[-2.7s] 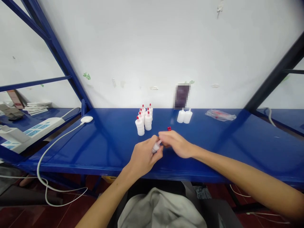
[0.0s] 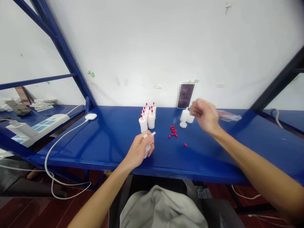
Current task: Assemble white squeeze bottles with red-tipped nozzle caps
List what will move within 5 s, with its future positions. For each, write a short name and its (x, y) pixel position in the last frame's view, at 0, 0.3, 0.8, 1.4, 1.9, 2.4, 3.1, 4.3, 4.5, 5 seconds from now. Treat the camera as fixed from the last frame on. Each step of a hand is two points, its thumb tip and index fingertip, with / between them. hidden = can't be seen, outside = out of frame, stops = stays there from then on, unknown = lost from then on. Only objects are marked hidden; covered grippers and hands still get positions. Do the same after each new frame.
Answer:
stack of white red-tipped nozzle caps: (148, 143) (154, 139) (158, 140) (166, 164) (158, 147) (160, 151) (158, 146) (157, 143) (158, 143) (160, 147)
left hand: (155, 133)/(154, 142) (164, 138)/(161, 140) (168, 143)/(165, 142) (178, 173)/(174, 167) (166, 146)/(161, 144) (166, 147)/(162, 153) (166, 147)/(160, 141) (162, 141)/(165, 135) (164, 144)/(162, 136) (166, 145)/(163, 152)
right hand: (189, 106)/(193, 116) (170, 133)/(174, 134) (161, 136)/(165, 142) (187, 115)/(189, 119) (161, 146)/(165, 147) (172, 127)/(182, 135) (160, 143)/(166, 148) (164, 138)/(170, 140) (161, 142)/(166, 143) (162, 139)/(171, 145)

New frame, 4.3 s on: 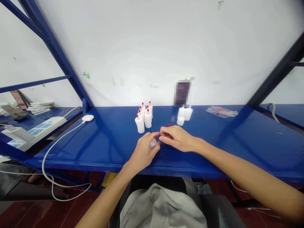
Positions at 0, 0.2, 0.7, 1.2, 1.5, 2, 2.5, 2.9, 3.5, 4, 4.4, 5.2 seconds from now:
stack of white red-tipped nozzle caps: (153, 143) (154, 143) (156, 147) (156, 149) (154, 146) (155, 144) (154, 142) (156, 141) (156, 144) (163, 130) (182, 113) hidden
left hand: (158, 141)/(161, 135) (160, 144)/(158, 135) (162, 145)/(160, 152) (161, 146)/(161, 151) (162, 143)/(160, 146) (163, 145)/(160, 135) (160, 139)/(160, 145) (161, 142)/(161, 142) (161, 143)/(162, 140) (161, 142)/(158, 129) (141, 129)/(140, 122) (142, 124)/(142, 120)
right hand: (160, 138)/(166, 140) (157, 142)/(162, 143) (158, 139)/(166, 144) (162, 134)/(171, 141) (169, 128)/(175, 132) (160, 139)/(165, 143) (184, 112)/(184, 114) (162, 133)/(168, 136) (166, 133)/(172, 136) (166, 127)/(170, 132) (184, 111)/(185, 114) (170, 120)/(177, 122)

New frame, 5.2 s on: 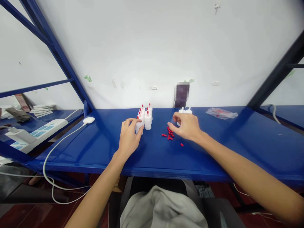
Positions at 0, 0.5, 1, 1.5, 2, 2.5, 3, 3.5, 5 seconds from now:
stack of white red-tipped nozzle caps: (139, 127) (154, 139) (158, 147) (152, 142) (152, 144) (152, 143) (155, 146) stops
white nozzle cap: hidden hidden hidden hidden (171, 121) (187, 123) stops
left hand: (142, 127)/(142, 123) (159, 139)/(158, 136) (158, 148)/(157, 148) (157, 141)/(156, 138) (159, 142)/(156, 138) (156, 139)/(155, 146) (159, 145)/(156, 149) (159, 144)/(161, 141) (160, 144)/(158, 146)
right hand: (169, 122)/(176, 124) (162, 135)/(166, 135) (160, 136)/(168, 143) (168, 133)/(172, 136) (175, 119)/(177, 124) (188, 121)/(193, 126) (157, 144)/(165, 147) (168, 129)/(176, 133) (160, 141)/(166, 144)

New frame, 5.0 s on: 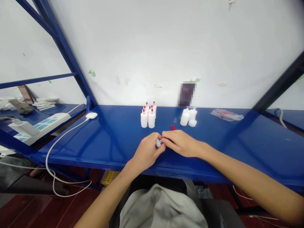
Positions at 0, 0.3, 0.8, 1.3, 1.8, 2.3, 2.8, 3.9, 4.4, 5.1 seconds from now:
stack of white red-tipped nozzle caps: (158, 143) (161, 150) (161, 139) (161, 141) (161, 144) (163, 147) (158, 137) (159, 139) (156, 138) (160, 139)
left hand: (165, 142)/(162, 145) (166, 147)/(165, 148) (167, 142)/(166, 132) (163, 147)/(170, 139) (167, 147)/(165, 142) (170, 151)/(167, 151) (162, 139)/(164, 138) (162, 136)/(160, 146) (159, 136)/(160, 137) (165, 140)/(165, 136)
right hand: (164, 139)/(171, 143) (170, 126)/(177, 135) (164, 138)/(170, 142) (195, 115)/(199, 120) (167, 135)/(173, 137) (162, 141)/(171, 146) (178, 116)/(181, 124) (196, 113)/(199, 120) (194, 114)/(197, 120) (195, 114)/(197, 118)

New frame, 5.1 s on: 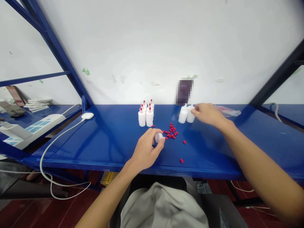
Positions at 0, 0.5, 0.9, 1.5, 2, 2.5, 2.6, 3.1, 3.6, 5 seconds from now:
stack of white red-tipped nozzle caps: (159, 137) (178, 167) (179, 161) (159, 137) (159, 141) (157, 136) (160, 135) hidden hidden hidden
small red tip: (181, 160) (181, 151) (181, 144) hidden hidden hidden hidden hidden hidden hidden
left hand: (164, 138)/(164, 134) (187, 175)/(185, 167) (188, 166)/(184, 163) (164, 141)/(163, 135) (158, 137)/(158, 147) (161, 137)/(159, 134) (166, 137)/(162, 133) (201, 154)/(195, 133) (180, 130)/(181, 124) (164, 123)/(169, 118)
right hand: (194, 111)/(195, 115) (193, 105)/(197, 112) (191, 106)/(198, 115) (162, 139)/(169, 143) (167, 127)/(177, 139) (170, 128)/(175, 131) (167, 128)/(173, 134) (200, 101)/(202, 108) (194, 102)/(199, 111) (196, 110)/(198, 119)

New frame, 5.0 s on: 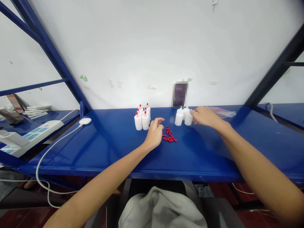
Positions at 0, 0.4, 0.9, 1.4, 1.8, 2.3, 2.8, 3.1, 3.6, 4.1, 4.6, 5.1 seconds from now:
stack of white red-tipped nozzle caps: (145, 122) (145, 122) (145, 121) (154, 136) (155, 147) (152, 146) (153, 147) (151, 148) (152, 148) (154, 147) (149, 147) (150, 146)
left hand: (160, 126)/(165, 121) (159, 116)/(164, 117) (145, 121)/(143, 113) (158, 137)/(158, 136) (161, 147)/(156, 149) (157, 147)/(155, 142) (163, 148)/(154, 152) (161, 144)/(154, 155) (160, 145)/(153, 153) (160, 149)/(158, 148) (153, 145)/(153, 148) (158, 145)/(153, 151)
right hand: (192, 112)/(193, 121) (182, 123)/(180, 127) (178, 129)/(177, 132) (163, 134)/(166, 134) (158, 142)/(165, 143) (168, 131)/(175, 135) (160, 140)/(166, 144) (180, 119)/(185, 124) (178, 124)/(183, 127) (159, 145)/(163, 147) (169, 127)/(177, 139) (163, 136)/(169, 139)

